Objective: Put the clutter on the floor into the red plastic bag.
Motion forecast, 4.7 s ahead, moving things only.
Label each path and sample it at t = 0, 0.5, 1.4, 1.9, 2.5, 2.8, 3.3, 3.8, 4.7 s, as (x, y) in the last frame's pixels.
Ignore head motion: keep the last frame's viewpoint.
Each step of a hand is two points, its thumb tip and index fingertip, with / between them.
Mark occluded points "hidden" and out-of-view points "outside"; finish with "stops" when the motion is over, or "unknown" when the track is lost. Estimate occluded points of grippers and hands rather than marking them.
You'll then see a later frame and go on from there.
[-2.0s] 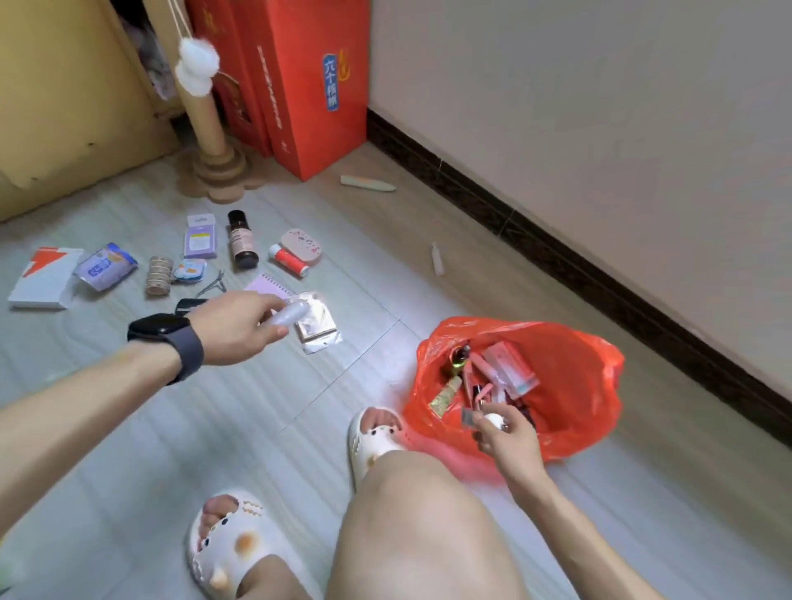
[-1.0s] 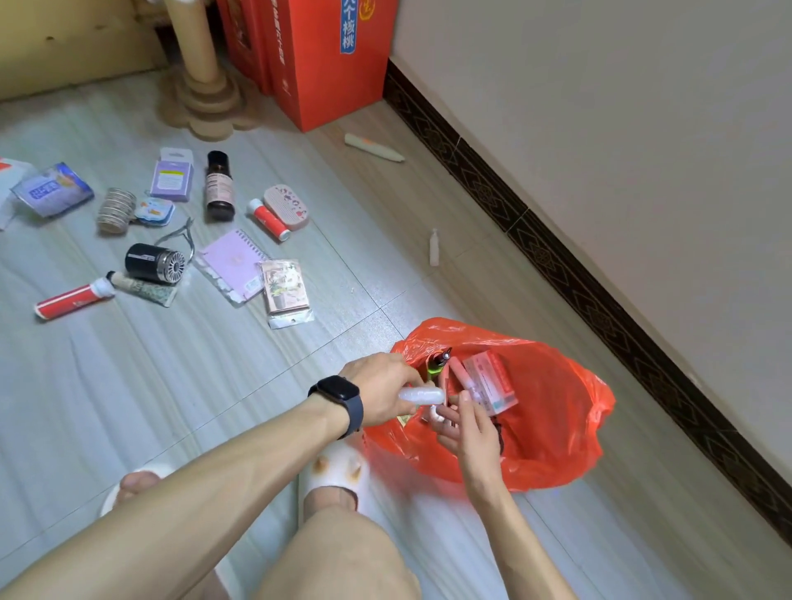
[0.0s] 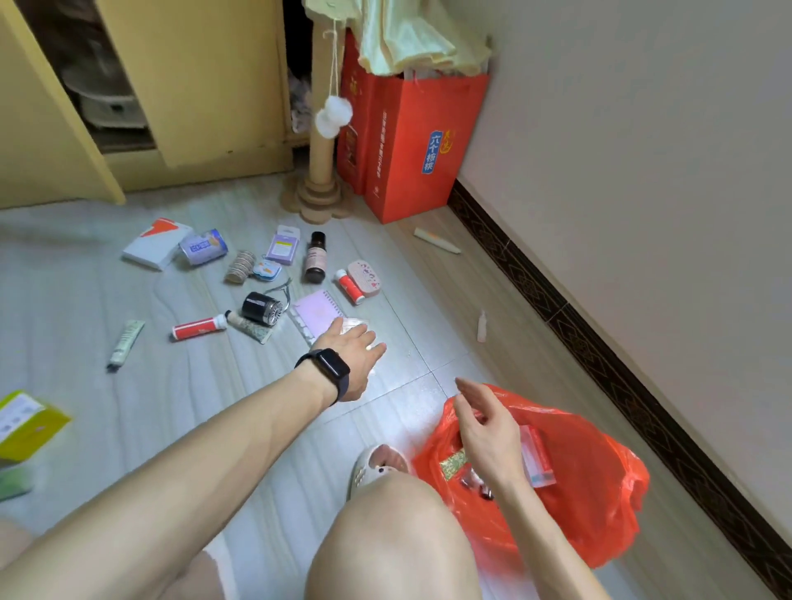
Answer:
yellow box: (27, 424) (27, 424) (97, 396) (169, 366) (201, 324) (338, 309) (474, 406) (506, 477) (499, 444)
long red tube with white cap: (198, 328) (198, 328) (174, 319) (228, 353) (247, 363) (428, 437) (555, 471) (555, 471) hidden
left hand: (364, 371)/(381, 336) (69, 344)/(77, 310) (103, 407)/(73, 382) (171, 377)/(144, 355) (200, 328)/(184, 294) (338, 314)/(344, 269) (493, 408)/(490, 360) (457, 443)/(449, 429) (339, 322)/(346, 306)
right hand: (457, 398)/(451, 382) (270, 346)/(265, 325) (202, 339)/(178, 319) (241, 391)/(249, 376) (268, 364)/(265, 371) (445, 446)/(435, 462) (521, 447)/(499, 441) (521, 466)/(505, 474) (433, 363)/(437, 332)

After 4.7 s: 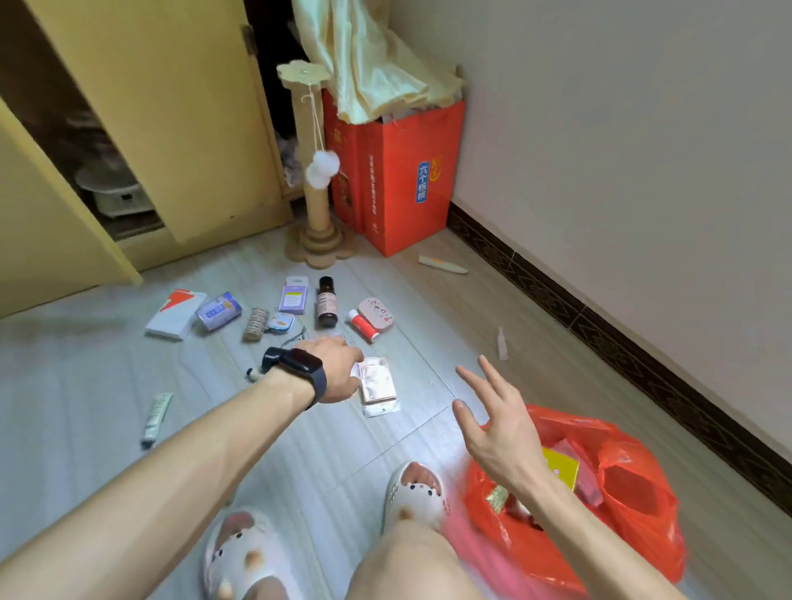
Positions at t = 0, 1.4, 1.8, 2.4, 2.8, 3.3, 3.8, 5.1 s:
red plastic bag: (588, 501) (588, 501) (588, 501) (568, 514) (553, 496) (481, 427) (468, 421) (481, 422)
short green tube: hidden (267, 365) (461, 377) (499, 476) hidden hidden hidden hidden
flat illustrated card packet: (377, 385) (382, 389) (538, 518) hidden hidden hidden hidden (482, 422)
left hand: (358, 375)/(362, 355) (281, 377)/(272, 358) (472, 398)/(467, 373) (489, 450)/(525, 424) (462, 393)/(474, 394) (438, 344)/(450, 343) (438, 365)/(438, 362) (407, 389)/(432, 351)
right hand: (456, 403)/(455, 371) (369, 389)/(381, 361) (539, 503)/(519, 491) (596, 454)/(645, 436) (673, 497)/(694, 457) (595, 442)/(604, 413) (515, 385)/(511, 385) (508, 442)/(506, 384)

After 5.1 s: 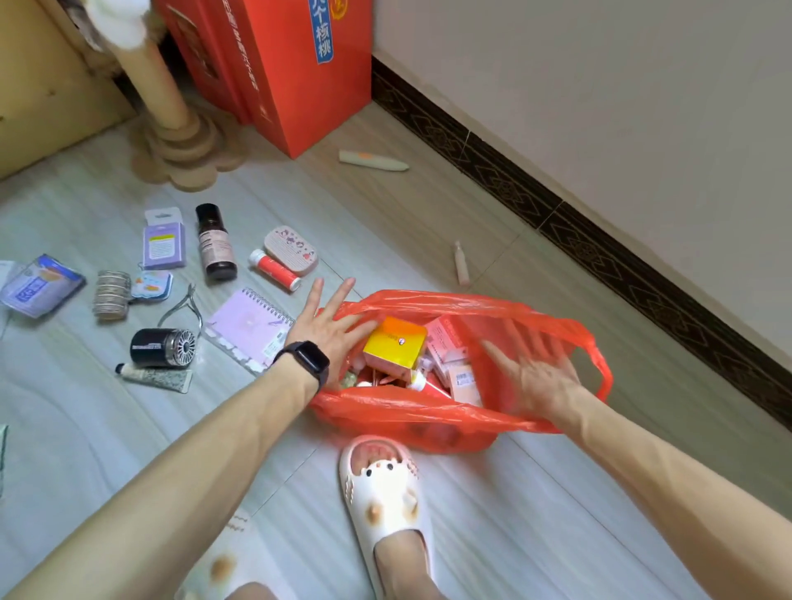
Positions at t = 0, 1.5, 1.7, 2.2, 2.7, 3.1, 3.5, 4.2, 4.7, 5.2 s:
red plastic bag: (452, 369) (433, 379) stops
black cylindrical gadget with silver grille: (162, 348) (162, 348) (162, 348) (169, 355) (59, 313) (263, 319) (420, 346) (426, 416) stops
lilac spiral notebook: (250, 329) (250, 329) (250, 329) (246, 355) (283, 353) (449, 383) (463, 361) stops
left hand: (355, 363)/(381, 306) (88, 442)/(62, 388) (149, 403)/(108, 352) (170, 365)/(167, 336) (41, 329)/(34, 281) (245, 353)/(267, 284) (426, 361)/(420, 325) (359, 408)/(372, 373) (127, 338)/(155, 271) (181, 385)/(158, 337)
right hand: (491, 408)/(482, 331) (232, 391)/(225, 337) (228, 368)/(253, 313) (237, 402)/(241, 332) (205, 426)/(290, 314) (427, 418)/(437, 421) (425, 423)/(444, 423) (476, 423)/(481, 378) (338, 360)/(333, 300) (391, 256)/(408, 236)

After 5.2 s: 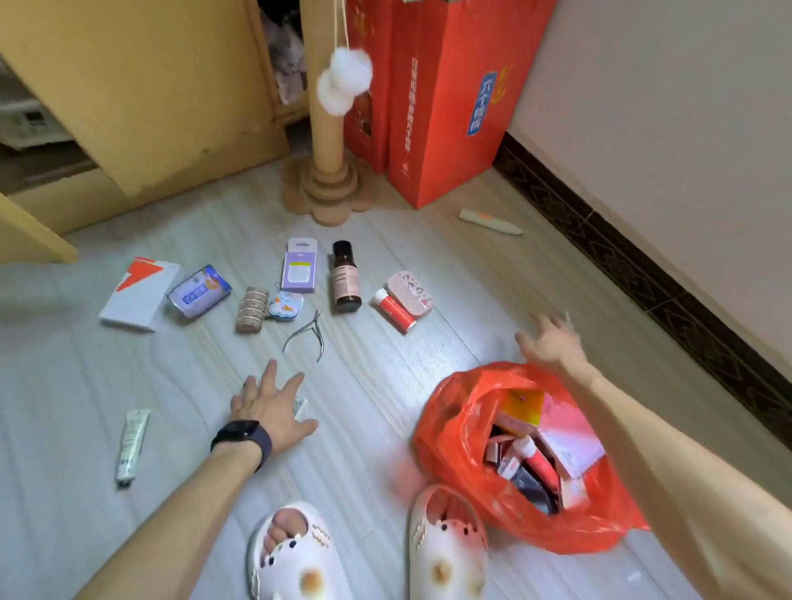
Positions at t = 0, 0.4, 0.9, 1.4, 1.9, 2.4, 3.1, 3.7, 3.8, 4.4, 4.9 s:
floral cream tube with black cap: (297, 405) (291, 397) (338, 427) (408, 369) (611, 420) (554, 483) (521, 481) stops
small white spray bottle: (568, 322) (570, 335) (532, 318) (579, 489) (578, 526) (578, 526) hidden hidden hidden hidden hidden
pale green pen-shaped device: (491, 221) (491, 221) (491, 221) (491, 221) (491, 221) (491, 221) (491, 221) (491, 221) (491, 221) (476, 252) (504, 307)
pink patterned oval case: (410, 293) (410, 293) (410, 293) (410, 293) (410, 293) (410, 293) (410, 293) (410, 293) (410, 293) (418, 300) (387, 328)
left hand: (319, 418)/(302, 368) (325, 411)/(320, 375) (335, 427)/(335, 417) (416, 366)/(407, 348) (651, 402)/(636, 392) (505, 477)/(490, 446) (422, 389)/(441, 325) (422, 335)/(424, 289) (425, 327)/(427, 283) (426, 315)/(418, 295) (392, 352)/(391, 309)
right hand: (521, 333)/(534, 316) (546, 359)/(561, 340) (528, 341)/(528, 339) (596, 512)/(594, 509) (718, 492)/(672, 451) (605, 508)/(589, 495) (538, 393)/(545, 346) (455, 337)/(460, 316) (456, 315)/(461, 298) (470, 257)/(485, 248) (490, 276)/(482, 291)

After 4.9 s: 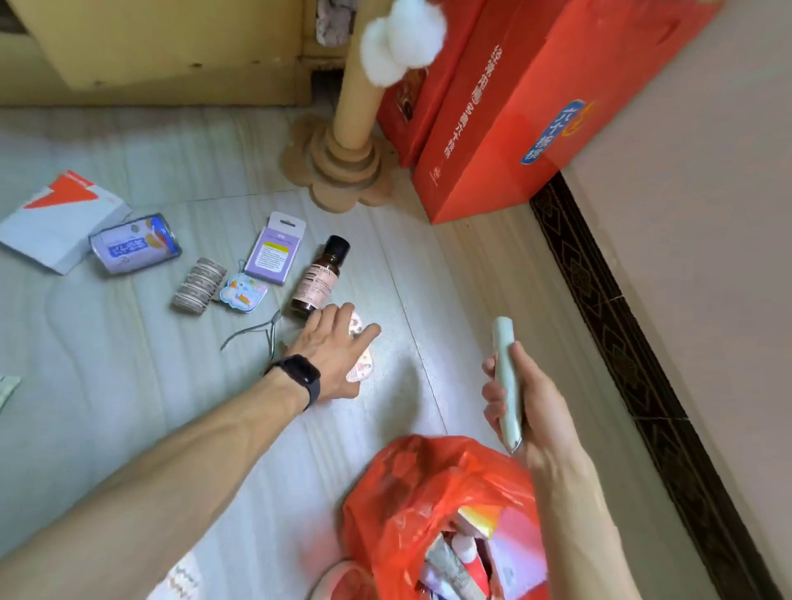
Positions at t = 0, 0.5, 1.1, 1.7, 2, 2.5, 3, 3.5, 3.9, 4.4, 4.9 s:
pale green pen-shaped device: (506, 384) outside outside hidden hidden hidden hidden hidden hidden hidden hidden
pink patterned oval case: (356, 348) outside (451, 572) (447, 562) stops
short red tube with white cap: (372, 341) (372, 341) (372, 341) (372, 341) (372, 341) (372, 341) (280, 373) (319, 484) (487, 595) (485, 571) (485, 571)
pale green cream tube: (7, 390) (7, 390) (7, 390) (7, 390) (7, 390) (7, 390) outside (83, 402) (376, 501) outside outside
left hand: (352, 384)/(368, 329) outside outside/(444, 570) outside/(462, 546) outside/(48, 335) outside outside (40, 442)/(62, 427) (364, 536)/(359, 493) outside outside/(392, 596)
right hand: (506, 345)/(488, 357) outside outside outside outside (205, 456)/(215, 377) (238, 416)/(241, 399) outside/(306, 553) outside outside outside

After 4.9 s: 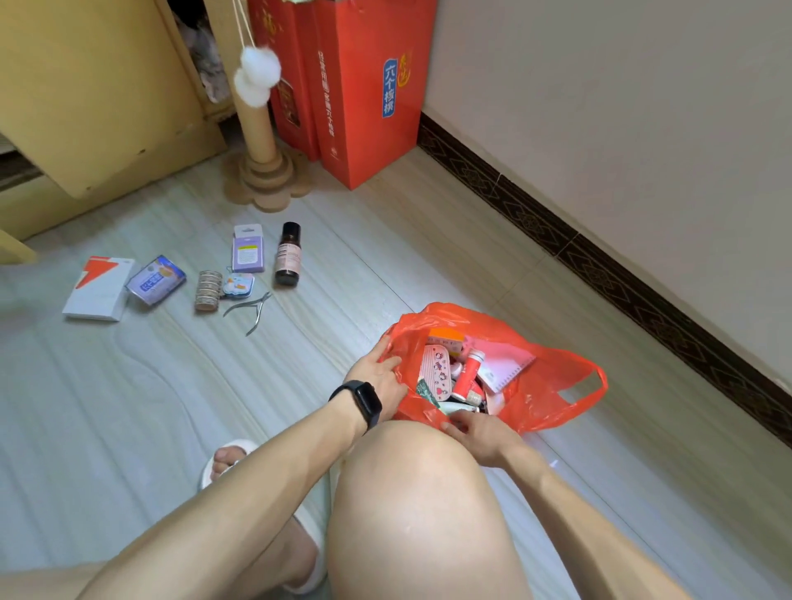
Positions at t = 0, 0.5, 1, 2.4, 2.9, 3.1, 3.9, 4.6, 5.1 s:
metal cuticle nippers: (250, 310) (250, 310) (250, 310) (279, 373) (368, 330) (467, 366) (455, 379) (447, 388) (447, 388)
stack of patterned tape rolls: (208, 291) (208, 291) (208, 291) (195, 399) (207, 311) (302, 263) (459, 387) hidden hidden
left hand: (396, 395)/(394, 383) (262, 304)/(283, 274) (163, 376)/(154, 341) (205, 396)/(190, 375) (225, 319)/(211, 290) (308, 278)/(310, 238) (462, 393)/(463, 355) (397, 320)/(399, 288) (207, 304)/(206, 268)
right hand: (442, 423)/(449, 423) (382, 318)/(373, 283) (269, 346)/(256, 317) (292, 380)/(283, 369) (359, 332)/(359, 338) (459, 368)/(460, 376) (469, 371)/(460, 384) (478, 359)/(477, 338) (313, 271)/(308, 246)

